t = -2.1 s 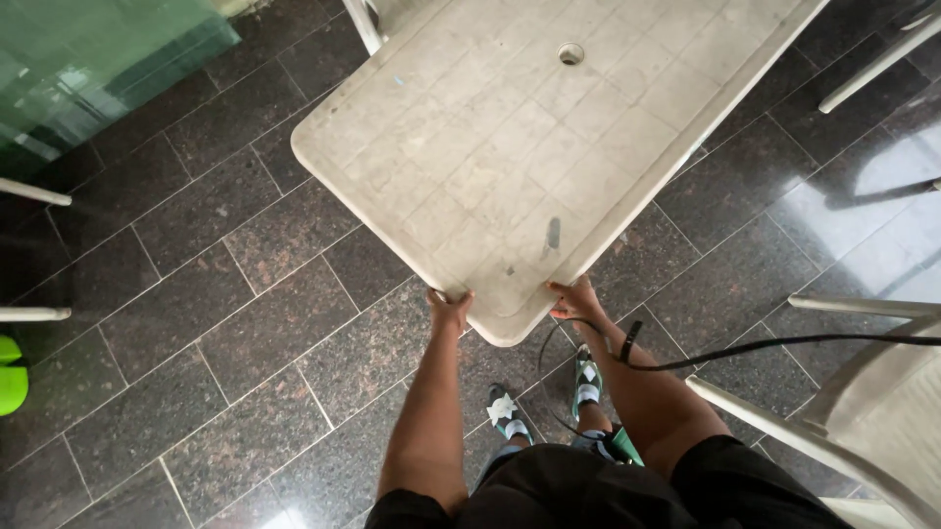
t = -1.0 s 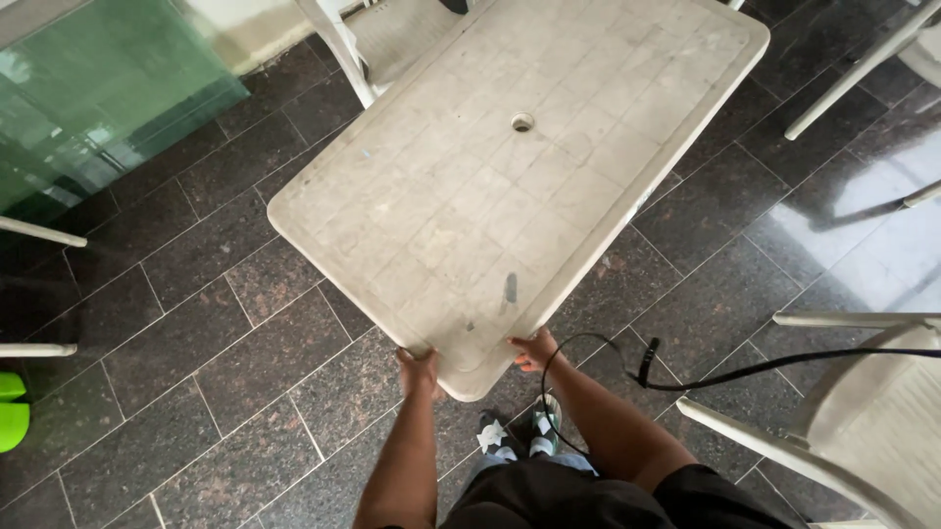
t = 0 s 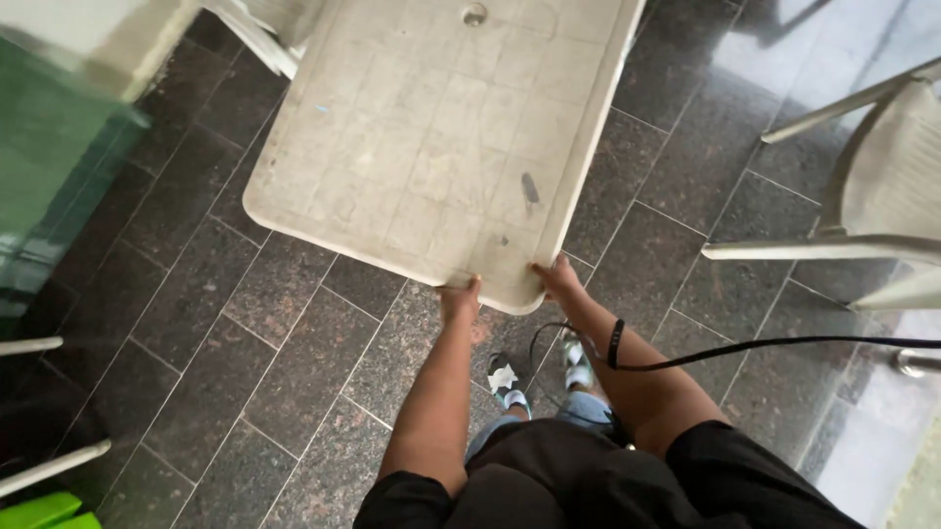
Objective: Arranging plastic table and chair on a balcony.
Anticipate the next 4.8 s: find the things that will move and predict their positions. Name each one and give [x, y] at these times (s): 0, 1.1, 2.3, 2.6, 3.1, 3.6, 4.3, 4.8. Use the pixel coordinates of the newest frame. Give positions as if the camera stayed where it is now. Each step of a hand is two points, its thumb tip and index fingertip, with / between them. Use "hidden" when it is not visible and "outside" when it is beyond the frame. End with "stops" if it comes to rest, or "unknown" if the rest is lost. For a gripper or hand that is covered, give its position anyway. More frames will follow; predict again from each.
white rectangular plastic table: [473, 23] [499, 55] [497, 78] [477, 74] [464, 79] [438, 127] [425, 154] [417, 147]
left hand: [480, 274]/[440, 281] [496, 317]/[464, 313] [488, 337]/[474, 329] [400, 295]/[398, 298] [379, 299]/[368, 294] [367, 349]/[367, 347] [368, 372]/[360, 368] [366, 363]/[368, 361]
right hand: [532, 263]/[546, 253] [553, 305]/[566, 296] [564, 323]/[579, 313] [553, 319]/[567, 310] [550, 321]/[561, 314] [537, 352]/[547, 343] [537, 370]/[553, 358] [536, 364]/[556, 355]

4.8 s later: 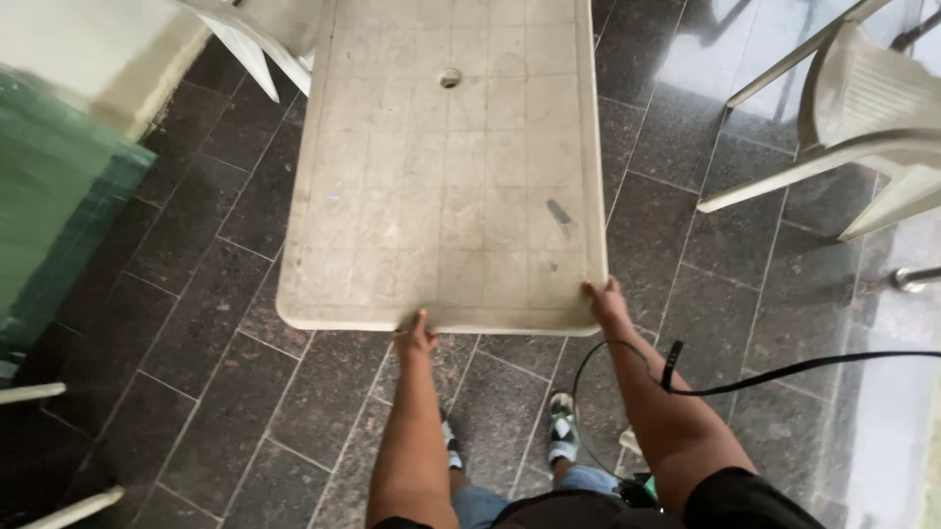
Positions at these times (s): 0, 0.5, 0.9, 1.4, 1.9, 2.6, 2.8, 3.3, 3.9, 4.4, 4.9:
white rectangular plastic table: [450, 84] [440, 73] [434, 72] [434, 90] [418, 162] [407, 180] [401, 177] [392, 174] [397, 217] [385, 289] [379, 298]
left hand: [420, 303]/[419, 308] [356, 298]/[329, 310] [333, 291]/[291, 296] [343, 317]/[300, 314] [365, 407]/[327, 416] [368, 420]/[339, 427] [361, 418]/[334, 421] [356, 381]/[329, 379] [381, 436]/[356, 435] [417, 516]/[387, 515] [417, 518]/[388, 517]
right hand: [584, 282]/[600, 275] [505, 292]/[539, 260] [442, 321]/[463, 270] [466, 339]/[483, 286] [502, 406]/[506, 348] [509, 415]/[509, 360] [489, 409]/[504, 358] [416, 441]/[424, 386] [450, 479]/[458, 425] outside/[492, 485] outside/[492, 485]

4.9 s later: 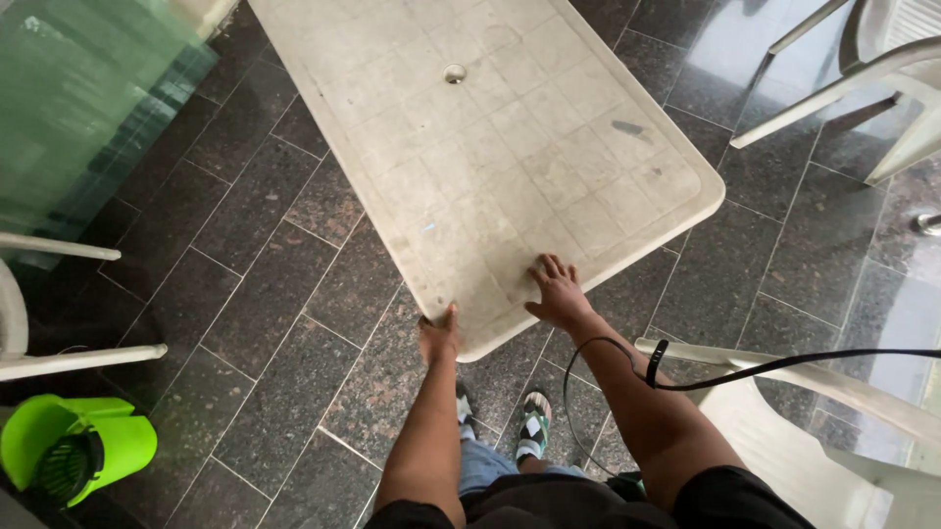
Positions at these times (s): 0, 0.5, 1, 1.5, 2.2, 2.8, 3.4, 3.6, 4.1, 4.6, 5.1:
white rectangular plastic table: [454, 82] [452, 77] [450, 75] [432, 99] [410, 155] [412, 160] [409, 151] [408, 145] [410, 127] stops
left hand: [457, 304]/[428, 312] [427, 266]/[403, 270] [420, 248]/[405, 261] [423, 276]/[405, 289] [440, 330]/[426, 347] [439, 334]/[419, 346] [445, 325]/[424, 335] [445, 320]/[426, 330] [455, 297]/[446, 308] [457, 296]/[440, 308] [461, 296]/[446, 313]
right hand: [526, 307]/[529, 265] [509, 300]/[525, 257] [506, 297]/[525, 253] [511, 319]/[527, 273] [544, 356]/[548, 308] [569, 360]/[593, 342] [555, 359]/[581, 336] [554, 351]/[579, 329] [565, 321]/[591, 300] [565, 334]/[594, 311] [512, 376]/[542, 322]

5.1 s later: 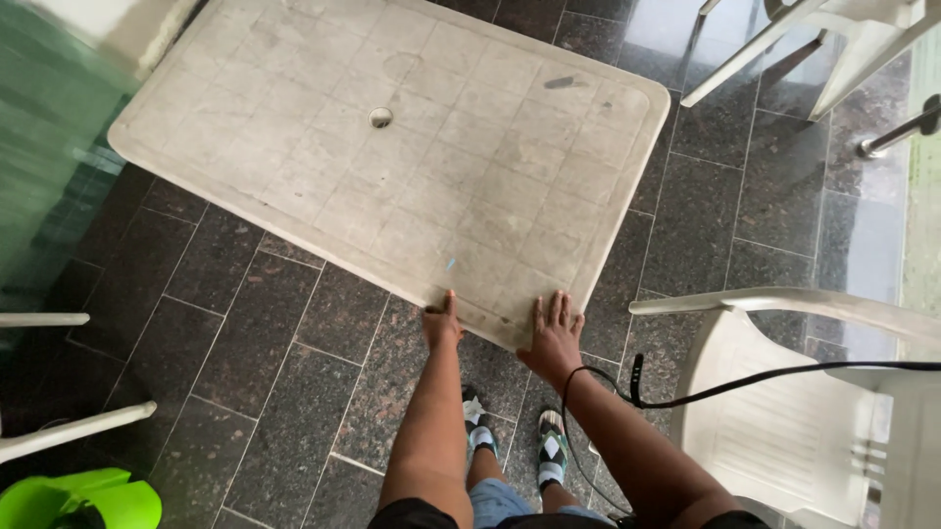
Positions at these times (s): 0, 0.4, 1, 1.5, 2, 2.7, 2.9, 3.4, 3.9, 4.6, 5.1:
white rectangular plastic table: [381, 125] [384, 124] [393, 129] [409, 144] [412, 147] [396, 154] [387, 149] [393, 139] [387, 142] [397, 144] [403, 144]
left hand: [454, 288]/[442, 308] [432, 281]/[427, 290] [452, 283]/[451, 290] [489, 294]/[487, 300] [497, 304]/[495, 314] [402, 320]/[404, 331] [367, 304]/[371, 312] [358, 259]/[353, 261] [355, 262]/[348, 268] [372, 267]/[361, 270] [374, 269]/[367, 275]
right hand: [520, 354]/[540, 295] [524, 354]/[545, 294] [550, 351]/[564, 285] [600, 350]/[604, 279] [595, 348]/[606, 287] [501, 341]/[505, 295] [460, 335]/[466, 283] [455, 321]/[460, 270] [448, 317]/[460, 272] [466, 318]/[478, 269] [466, 313]/[484, 268]

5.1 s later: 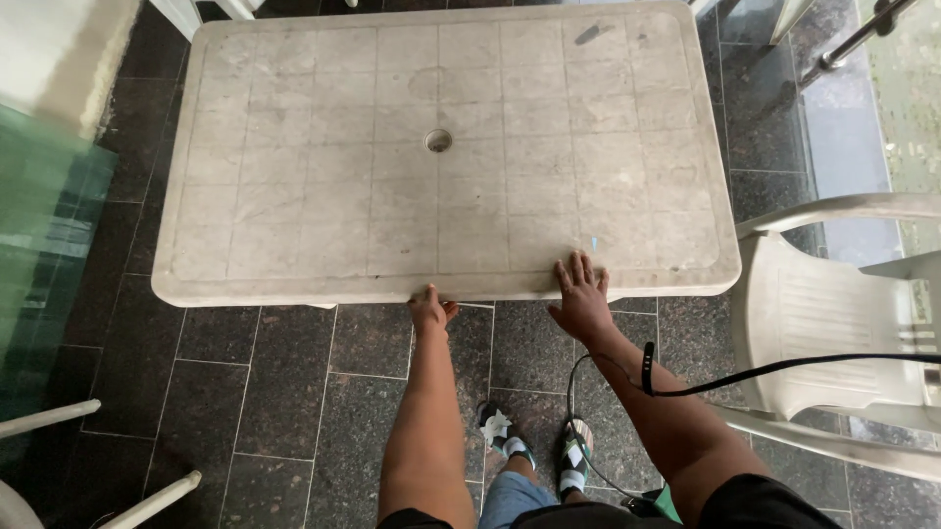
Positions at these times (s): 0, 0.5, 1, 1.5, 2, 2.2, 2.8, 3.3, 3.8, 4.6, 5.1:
white rectangular plastic table: [438, 148] [437, 147] [438, 145] [438, 145] [443, 146] [441, 147] [462, 145] [477, 134] stops
left hand: [430, 283]/[419, 290] [433, 280]/[426, 285] [429, 281]/[418, 286] [459, 289]/[432, 297] [480, 272]/[455, 284] [480, 272]/[454, 284] [499, 276]/[473, 284] [517, 261]/[489, 271] [540, 273]/[506, 278] [583, 349]/[572, 333] [537, 385]/[535, 379]
right hand: [550, 307]/[557, 258] [541, 302]/[553, 258] [544, 306]/[551, 259] [570, 298]/[587, 260] [688, 261]/[732, 229] [703, 257]/[727, 245] [741, 263]/[745, 262] [740, 252]/[767, 233] [725, 281]/[755, 243] [674, 329]/[674, 313] [656, 381]/[654, 365]

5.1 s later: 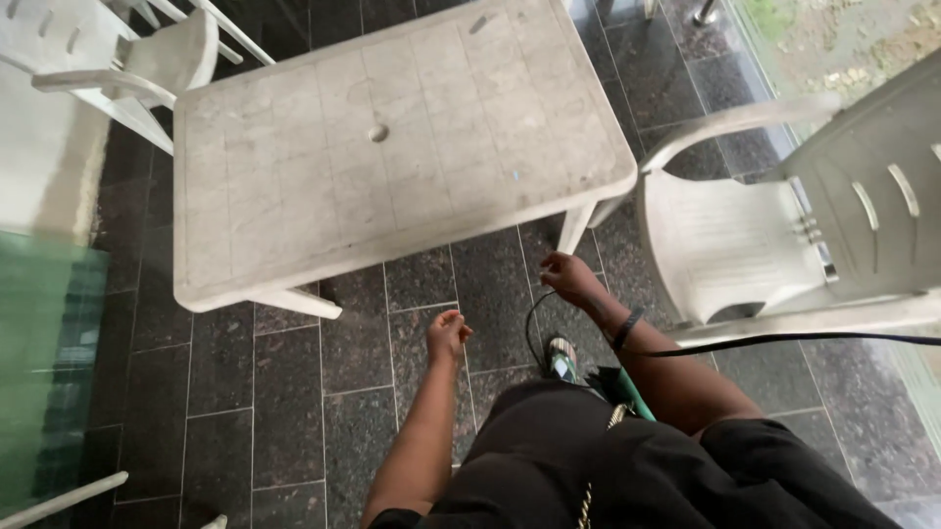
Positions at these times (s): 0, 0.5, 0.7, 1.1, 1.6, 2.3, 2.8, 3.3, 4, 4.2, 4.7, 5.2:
white plastic armchair: [753, 240] [753, 240] [753, 240] [753, 240] [753, 240] [753, 240] [751, 236] [741, 236] [727, 257] [719, 265] [693, 276] [691, 274]
left hand: [461, 312]/[461, 310] [488, 332]/[487, 331] [533, 326]/[527, 323] [624, 338]/[611, 330] [633, 333]/[617, 324] [714, 299]/[695, 289] [865, 323]/[845, 302] [892, 322]/[868, 301] outside outside outside/[926, 340] outside/[933, 346]
right hand: [542, 274]/[543, 265] [583, 298]/[588, 289] [629, 305]/[634, 296] [724, 301]/[729, 296] [749, 298]/[751, 295] outside outside outside outside outside outside outside

